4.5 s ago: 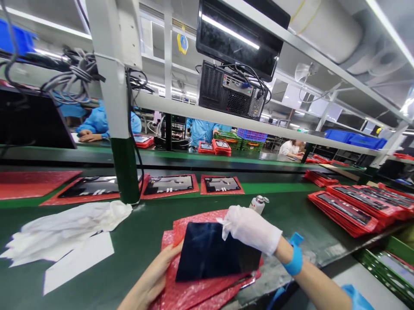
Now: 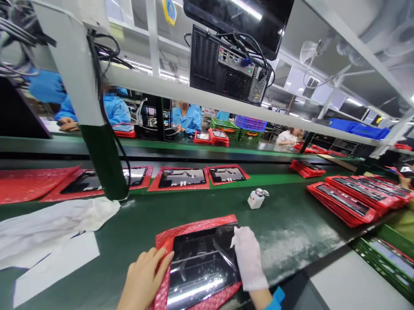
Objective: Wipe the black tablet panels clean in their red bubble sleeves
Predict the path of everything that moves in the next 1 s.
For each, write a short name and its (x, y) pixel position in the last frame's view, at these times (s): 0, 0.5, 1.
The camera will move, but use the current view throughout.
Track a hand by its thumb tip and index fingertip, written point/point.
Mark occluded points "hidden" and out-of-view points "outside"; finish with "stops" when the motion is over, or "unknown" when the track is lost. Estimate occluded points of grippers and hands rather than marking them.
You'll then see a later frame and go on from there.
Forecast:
small white wiping cloth: (236, 237) (250, 262) (212, 225)
left hand: (169, 257)/(168, 261) (176, 243)/(171, 247) (173, 246)/(171, 235)
right hand: (235, 233)/(232, 234) (250, 261)/(241, 260) (214, 223)/(212, 226)

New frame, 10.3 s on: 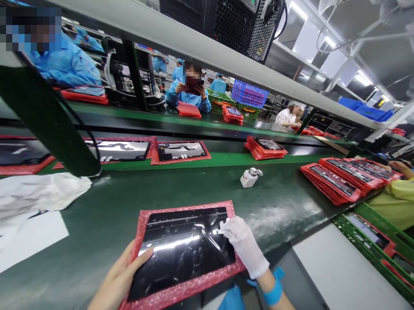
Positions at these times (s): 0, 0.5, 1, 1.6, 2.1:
black tablet panel in red bubble sleeve: (182, 250) (181, 240) (180, 236) (179, 243) (179, 242)
small white wiping cloth: (224, 228) (236, 227) (249, 226) stops
left hand: (156, 242)/(155, 230) (150, 243)/(147, 231) stops

